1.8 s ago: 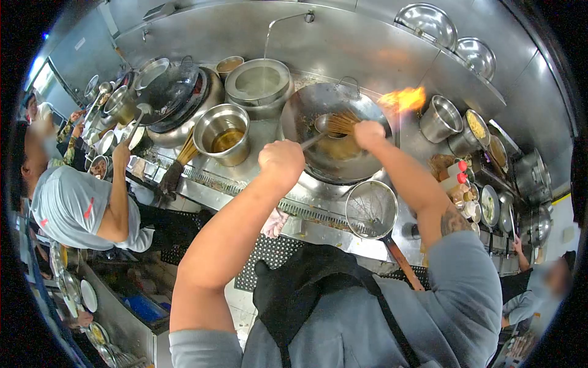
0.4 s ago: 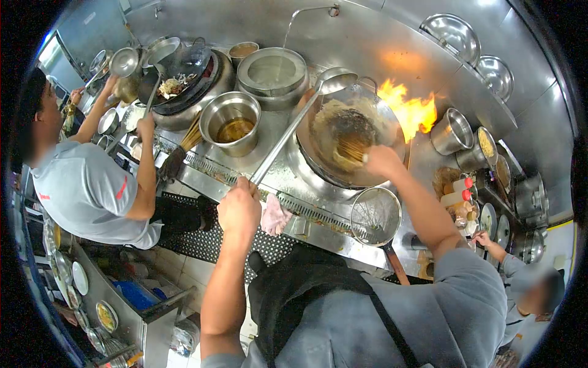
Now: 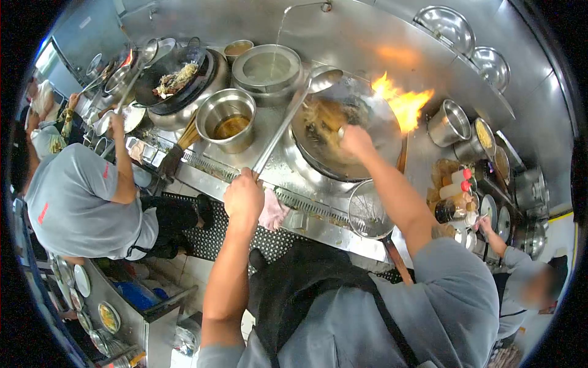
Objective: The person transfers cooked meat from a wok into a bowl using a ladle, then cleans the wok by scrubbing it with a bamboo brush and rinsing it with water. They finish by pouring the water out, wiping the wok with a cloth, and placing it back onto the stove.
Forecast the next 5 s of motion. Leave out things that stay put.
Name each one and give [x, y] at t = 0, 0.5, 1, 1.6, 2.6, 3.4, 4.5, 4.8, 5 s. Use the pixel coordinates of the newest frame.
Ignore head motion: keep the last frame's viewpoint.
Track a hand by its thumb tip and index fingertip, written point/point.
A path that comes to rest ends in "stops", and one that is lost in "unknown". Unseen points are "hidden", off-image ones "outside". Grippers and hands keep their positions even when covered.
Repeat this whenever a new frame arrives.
long steel ladle: [285, 125] [286, 134] [285, 137] [266, 148] [310, 137] [310, 137] [306, 148] stops
bamboo wok brush: [334, 124] [364, 113] [373, 144] [324, 130] [353, 130] [352, 126] [348, 122] [354, 125] [354, 126]
left hand: [258, 182]/[247, 180] [260, 193]/[248, 193] [258, 198]/[245, 198] [255, 186]/[254, 190] [286, 159]/[280, 166] [295, 162]/[290, 161] [290, 167]/[273, 177] stops
right hand: [346, 140]/[347, 134] [380, 131]/[380, 129] [388, 157]/[386, 151] [336, 148]/[336, 141] [372, 153]/[368, 141] [369, 142]/[368, 137] [367, 143]/[364, 133] [372, 142]/[370, 134] [370, 145]/[368, 138]

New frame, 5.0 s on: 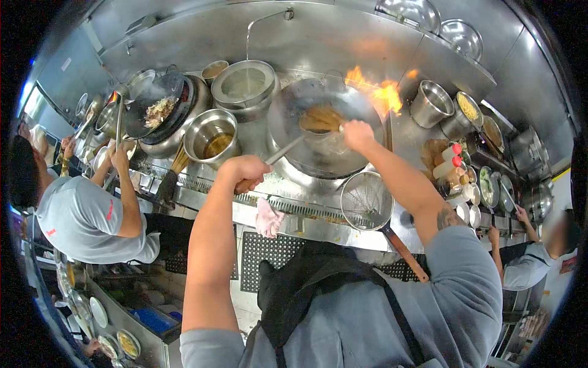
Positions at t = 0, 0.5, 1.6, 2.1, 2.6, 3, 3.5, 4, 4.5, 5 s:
long steel ladle: [285, 150] [286, 148] [285, 152] [282, 144] [260, 138] [257, 138] [246, 146] [228, 187] [240, 202] [242, 199]
bamboo wok brush: [329, 121] [335, 116] [334, 125] [354, 113] [369, 112] [354, 116] [361, 130] [358, 125] [341, 151] [340, 155]
left hand: [272, 169]/[260, 183] [267, 169]/[255, 178] [260, 169]/[251, 171] [259, 158]/[249, 158] [227, 183]/[223, 181] [227, 178]/[223, 176] [204, 176]/[200, 175] [200, 238]/[194, 237] [235, 246]/[229, 248] [232, 227]/[221, 224]
right hand: [348, 137]/[346, 130] [352, 135]/[347, 122] [356, 124]/[355, 124] [373, 133]/[368, 116] [372, 158]/[385, 132] [362, 162]/[373, 138] [377, 152]/[377, 132] [383, 145]/[372, 127] [361, 156]/[355, 147] [355, 162]/[344, 149]

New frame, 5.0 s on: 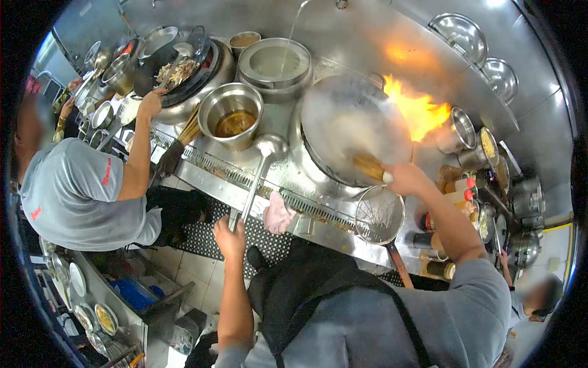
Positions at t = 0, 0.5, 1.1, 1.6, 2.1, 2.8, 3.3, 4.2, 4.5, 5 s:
bamboo wok brush: [374, 169] [382, 160] [378, 157] [375, 154] [427, 161] [408, 229] [408, 241] [421, 182] [411, 193] [395, 195]
large steel wok: [356, 130] [356, 130] [360, 131] [354, 131] [357, 129] [355, 132] [366, 132] [372, 138] [353, 129] [356, 130]
left hand: [242, 221]/[229, 215] [326, 260]/[319, 261] [347, 248]/[342, 247] [334, 218]/[339, 225] [337, 166]/[340, 163] [322, 160]/[324, 169] [327, 161]/[326, 175] [333, 169]/[334, 183] [308, 128]/[306, 138] [368, 203]/[362, 203]
right hand: [388, 180]/[378, 163] [390, 151]/[381, 139] [381, 133]/[381, 123] [381, 161]/[380, 152] [429, 193]/[435, 178] [412, 242]/[410, 236] [409, 248]/[407, 243] [410, 208]/[422, 199] [407, 220]/[412, 208] [387, 226]/[385, 213]

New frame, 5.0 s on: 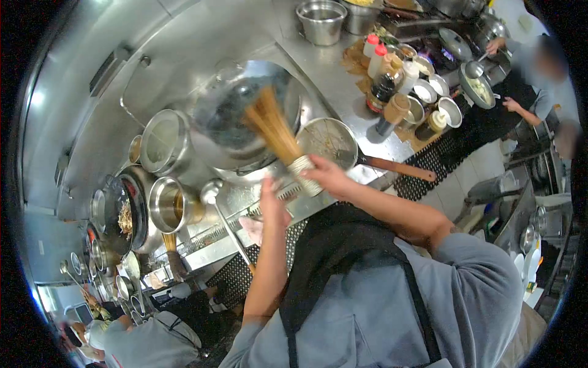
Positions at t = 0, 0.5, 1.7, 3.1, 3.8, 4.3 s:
bamboo wok brush: [283, 142] [256, 162] [203, 221] [273, 146] [264, 142] [283, 155]
wire strainer with wooden handle: [345, 152] [345, 155] outside [349, 158] [335, 154] [335, 154]
left hand: [267, 174]/[273, 173] [276, 187]/[275, 185] [235, 239]/[232, 229] [264, 181]/[251, 171] [288, 187]/[265, 184] [336, 212]/[341, 214]
right hand: [302, 171]/[297, 160] [398, 191]/[397, 183] outside [393, 194]/[394, 195] [317, 192]/[312, 173] [297, 172]/[295, 166]

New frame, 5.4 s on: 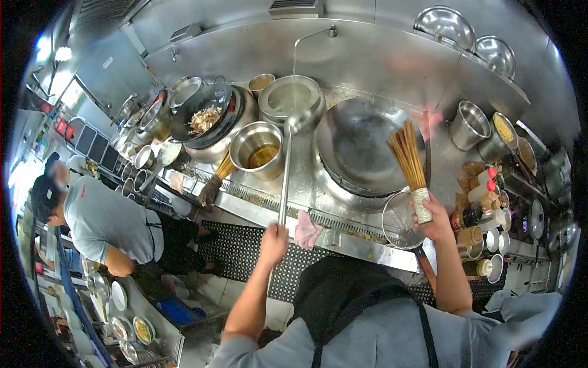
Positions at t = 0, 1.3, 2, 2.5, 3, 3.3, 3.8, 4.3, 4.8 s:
long steel ladle: [286, 179] [293, 100] [311, 122] [291, 132] [289, 138] [277, 137] [268, 117] [270, 110] [287, 127]
bamboo wok brush: [413, 169] [383, 168] [386, 152] [365, 150] [404, 136] [358, 128] [342, 126] [349, 146] [346, 145]
left hand: [284, 228]/[280, 231] [282, 99]/[291, 107] [309, 164]/[303, 170] [290, 181]/[289, 186] [287, 197]/[286, 203] [278, 195]/[278, 201] [270, 136]/[268, 141] [264, 113]/[266, 116] [272, 132]/[285, 140]
right hand: [425, 201]/[419, 191] [405, 185]/[401, 174] [398, 166]/[398, 160] [377, 166]/[380, 162] [415, 155]/[418, 149] [372, 151]/[375, 143] [344, 151]/[353, 137] [362, 163]/[365, 154] [354, 167]/[356, 153]

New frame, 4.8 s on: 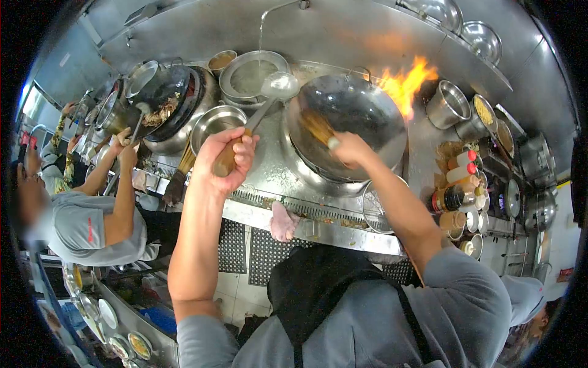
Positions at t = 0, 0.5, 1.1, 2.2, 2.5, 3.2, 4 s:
long steel ladle: [256, 119] [280, 140] [255, 210] [255, 185] stops
bamboo wok brush: [322, 132] [345, 153] [347, 106] [347, 122] [364, 159] [377, 169] [358, 147]
large steel wok: [346, 128] [348, 131] [344, 129] [337, 129] [323, 131] [348, 128] [349, 127]
left hand: [239, 129]/[255, 137] [274, 197]/[267, 196] [255, 275]/[247, 267] [334, 261]/[331, 258] [362, 243]/[366, 244] [314, 253]/[314, 254] [318, 170]/[324, 172]
right hand: [333, 156]/[334, 139] [368, 173]/[358, 155] [360, 130]/[362, 124] [367, 139]/[364, 127] [385, 171]/[377, 152] [409, 190]/[395, 171] [384, 160]/[374, 149]

